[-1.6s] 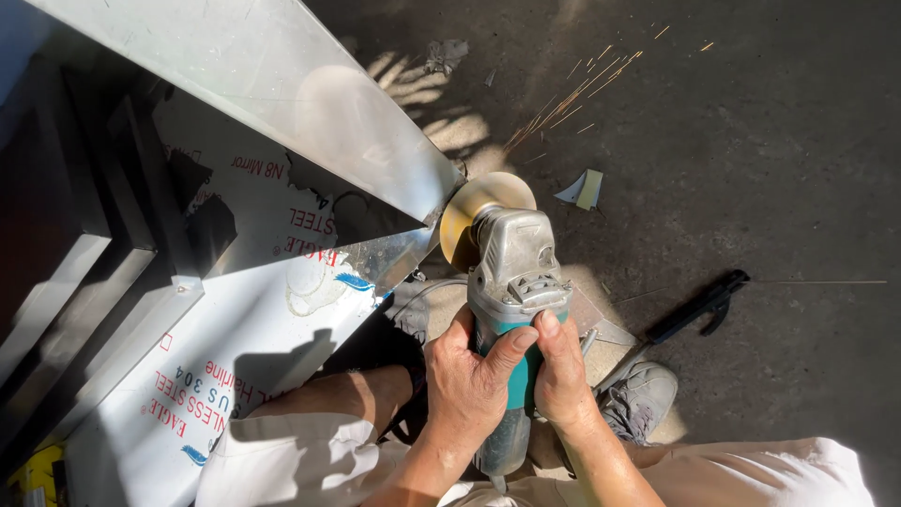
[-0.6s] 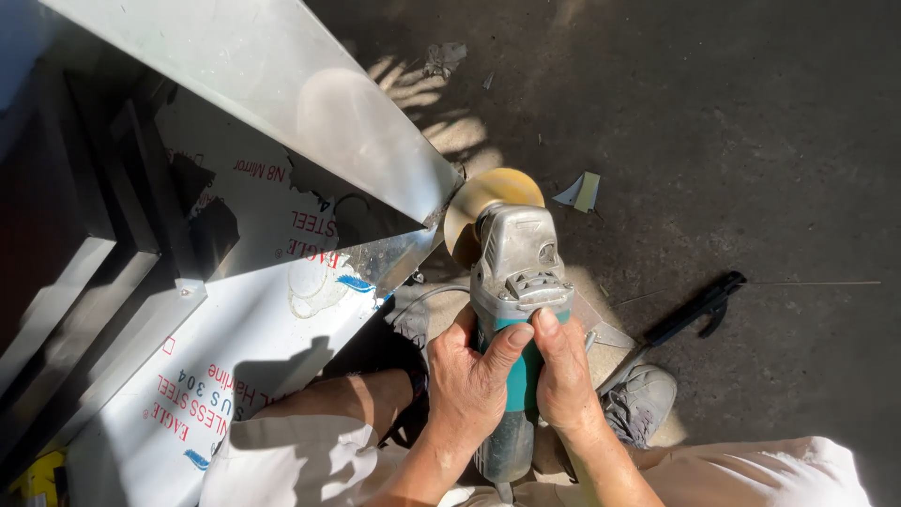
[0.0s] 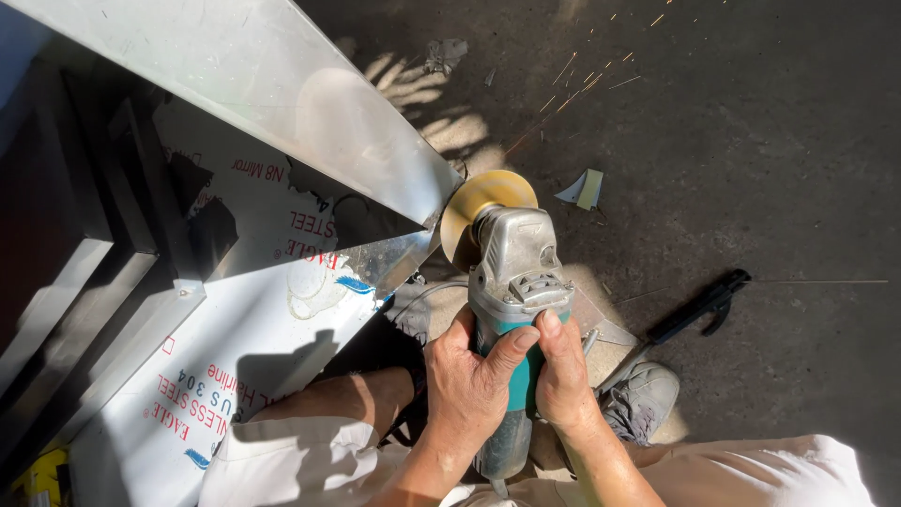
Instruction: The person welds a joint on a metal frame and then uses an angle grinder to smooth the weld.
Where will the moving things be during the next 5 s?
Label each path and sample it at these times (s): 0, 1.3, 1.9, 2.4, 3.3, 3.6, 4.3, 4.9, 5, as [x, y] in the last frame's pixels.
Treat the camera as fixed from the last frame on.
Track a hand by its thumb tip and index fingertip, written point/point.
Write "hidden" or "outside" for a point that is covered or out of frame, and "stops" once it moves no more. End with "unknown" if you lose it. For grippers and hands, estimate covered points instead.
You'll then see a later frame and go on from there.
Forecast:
teal angle grinder: [514, 317] [516, 331] [526, 335] [519, 319] [525, 332] [525, 335] [524, 323] [540, 322] [539, 320]
left hand: [538, 336]/[513, 317] [523, 346]/[518, 326] [529, 335]/[524, 325] [522, 339]/[523, 322] [530, 333]/[527, 317] [529, 330]/[524, 321] [529, 337]/[523, 324] [558, 320]/[539, 301] [558, 318]/[539, 298]
right hand: [553, 329]/[518, 339] [541, 333]/[506, 336] [553, 324]/[518, 324] [543, 330]/[511, 337] [544, 317]/[510, 314] [547, 316]/[512, 317] [547, 328]/[511, 333] [601, 272]/[534, 263] [601, 266]/[534, 261]

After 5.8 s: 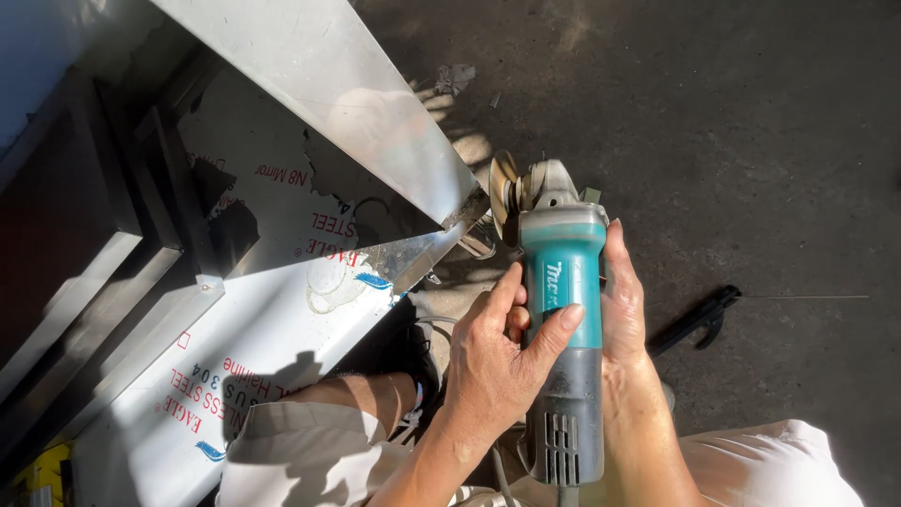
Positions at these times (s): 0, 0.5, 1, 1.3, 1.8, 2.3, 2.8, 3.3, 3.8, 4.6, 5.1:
teal angle grinder: [562, 296] [567, 284] [575, 303] [569, 310] [530, 323] [527, 324] [524, 317] [533, 333] [523, 323] [524, 333] [520, 331]
left hand: [581, 314]/[535, 280] [575, 307]/[522, 256] [580, 321]/[535, 272] [567, 320]/[542, 298] [533, 322]/[530, 329] [536, 324]/[529, 328] [535, 328]/[530, 326] [548, 336]/[536, 330] [540, 332]/[529, 325] [538, 338]/[530, 327] [535, 340]/[529, 327]
right hand: [624, 226]/[540, 241] [624, 207]/[533, 226] [635, 224]/[538, 254] [630, 245]/[546, 262] [559, 314]/[521, 307] [562, 313]/[520, 308] [562, 320]/[520, 309] [569, 325]/[528, 311] [559, 319]/[519, 306] [560, 326]/[522, 319] [554, 326]/[515, 312]

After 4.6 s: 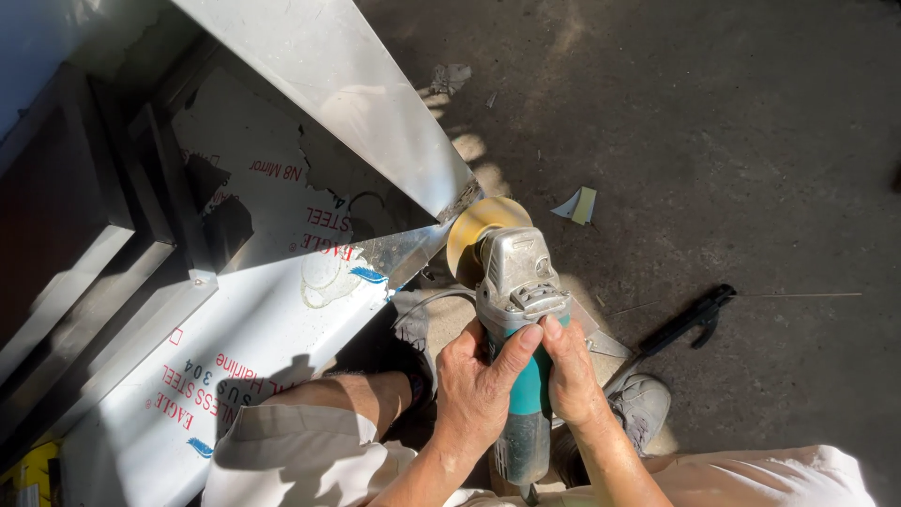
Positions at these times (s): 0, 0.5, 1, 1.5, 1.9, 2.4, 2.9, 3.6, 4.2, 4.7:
left hand: [533, 331]/[525, 322] [531, 333]/[524, 322] [526, 337]/[520, 326] [520, 333]/[521, 325] [519, 333]/[519, 324] [518, 335]/[517, 326] [509, 334]/[517, 331] [511, 328]/[520, 334] [517, 322]/[521, 324] [527, 313]/[517, 317]
right hand: [556, 321]/[517, 316] [550, 321]/[511, 309] [548, 326]/[509, 321] [542, 324]/[509, 320] [543, 326]/[509, 320] [540, 327]/[507, 331] [534, 327]/[506, 342] [536, 324]/[508, 335] [546, 318]/[511, 318] [555, 307]/[516, 299]

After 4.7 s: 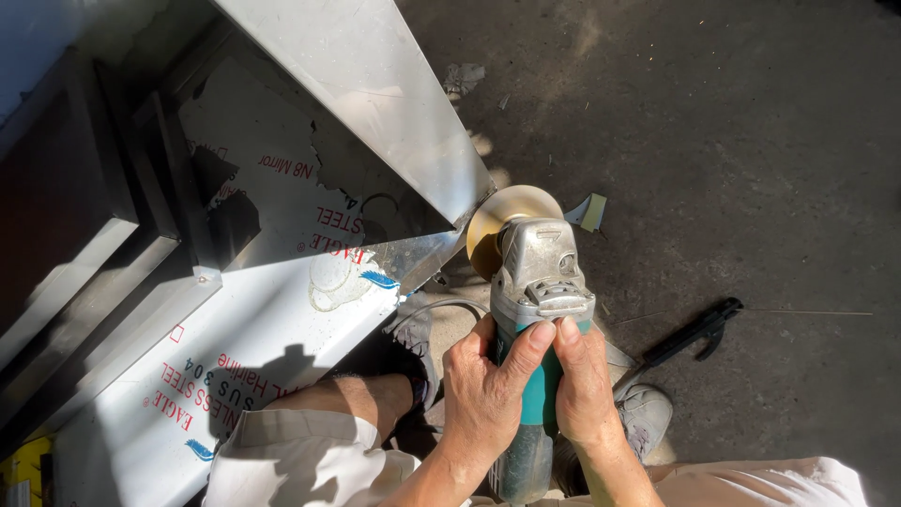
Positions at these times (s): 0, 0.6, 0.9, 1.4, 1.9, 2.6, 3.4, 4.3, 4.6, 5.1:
teal angle grinder: [538, 327] [594, 341] [631, 366] [541, 221] [527, 246] stops
black welding electrode holder: [695, 332] [695, 332] [695, 332] [695, 332] [708, 331] [656, 284] stops
steel hammer with triangular head: [600, 359] [600, 359] [600, 359] [600, 359] [600, 359] [600, 359] [600, 359] [605, 362] [655, 391] [612, 316]
rusty flat metal bar: hidden hidden [567, 392] [567, 392] [567, 392] [567, 392] [567, 392] [567, 392] [567, 392] [552, 371]
left hand: [544, 327]/[531, 329] [599, 412]/[554, 331] [585, 468]/[552, 397] [524, 286]/[501, 248] [517, 298]/[489, 277] [604, 362]/[587, 342] outside outside/[327, 496] [566, 373]/[551, 358] [485, 359]/[475, 369]
right hand: [570, 320]/[528, 309] [676, 322]/[595, 299] [652, 388]/[604, 365] [610, 375]/[624, 392] [671, 350]/[682, 364] [629, 305]/[635, 317] [635, 279]/[660, 282] [594, 381]/[594, 390] [629, 398]/[635, 415] [592, 313]/[590, 320]

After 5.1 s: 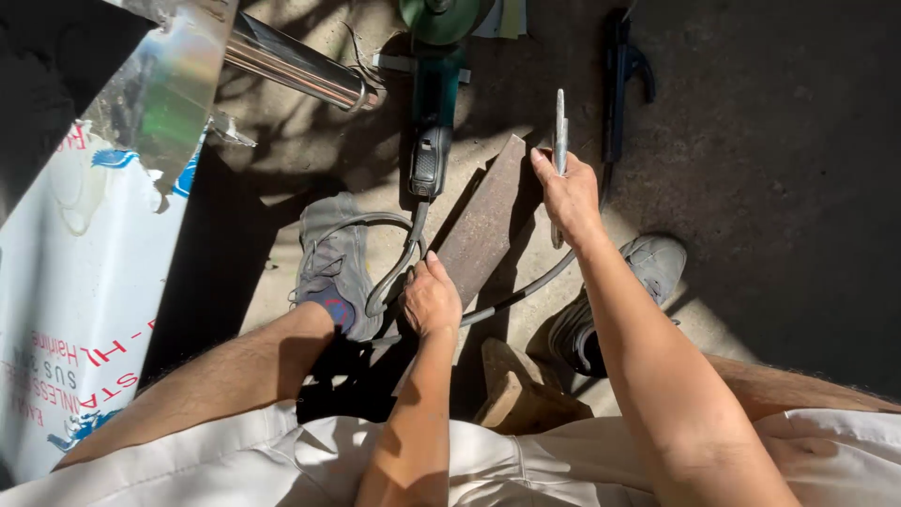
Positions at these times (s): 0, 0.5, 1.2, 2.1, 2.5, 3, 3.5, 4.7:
steel hammer with triangular head: [560, 148] [619, 182] [566, 160] [442, 73] [402, 77] [391, 86] [372, 95] [378, 79]
rusty flat metal bar: [479, 239] [395, 304] stops
small steel punch: hidden [464, 194] [467, 164] [230, 17] [227, 1] outside outside outside
left hand: [432, 253]/[429, 269] [468, 221]/[457, 233] [471, 175]/[461, 170] [243, 32]/[273, 38] [213, 9]/[255, 11] outside outside [202, 3]/[233, 9]
right hand: [536, 153]/[541, 165] [591, 177]/[594, 200] [545, 156]/[550, 173] [402, 139]/[426, 169] [359, 129]/[376, 133] [352, 127]/[368, 131] [339, 131]/[350, 110] [343, 121]/[364, 132]

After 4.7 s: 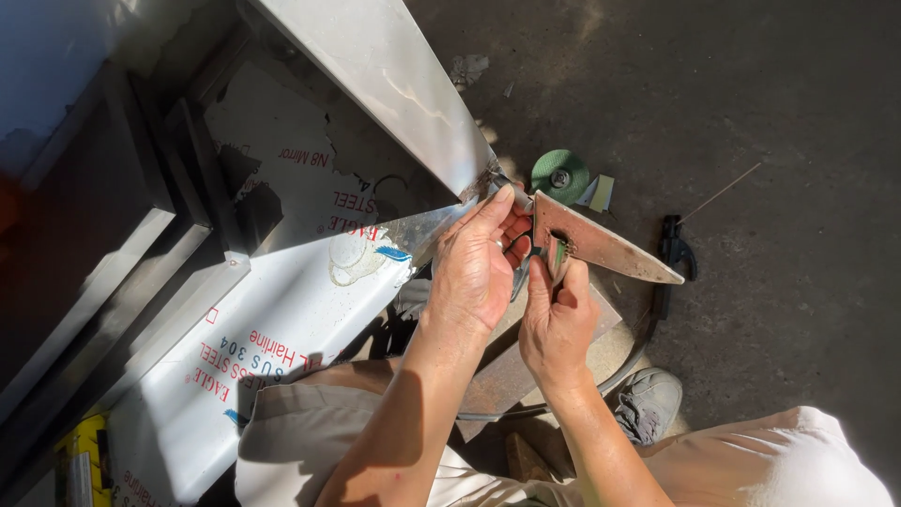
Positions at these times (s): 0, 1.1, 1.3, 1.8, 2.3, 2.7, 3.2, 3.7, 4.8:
steel hammer with triangular head: [562, 249] [556, 255] [561, 256] [577, 281] [568, 268] [568, 260] [542, 272] [562, 258] [540, 261]
small steel punch: [514, 193] [512, 196] [514, 195] [512, 198] [505, 211] [500, 210] [497, 208] [504, 215] [501, 251]
left hand: [499, 199]/[510, 203] [498, 196]/[512, 193] [504, 196]/[516, 196] [496, 191]/[513, 191] [500, 214]/[512, 208] [491, 212]/[502, 208] [484, 210]/[499, 206] [500, 223]/[507, 220] [496, 253]/[500, 256]
right hand: [535, 265]/[543, 273] [527, 269]/[533, 259] [531, 268]/[537, 264] [543, 283]/[541, 284] [538, 279]/[546, 270] [538, 277]/[545, 279] [514, 280]/[520, 283] [531, 275]/[536, 274] [521, 275]/[527, 272]

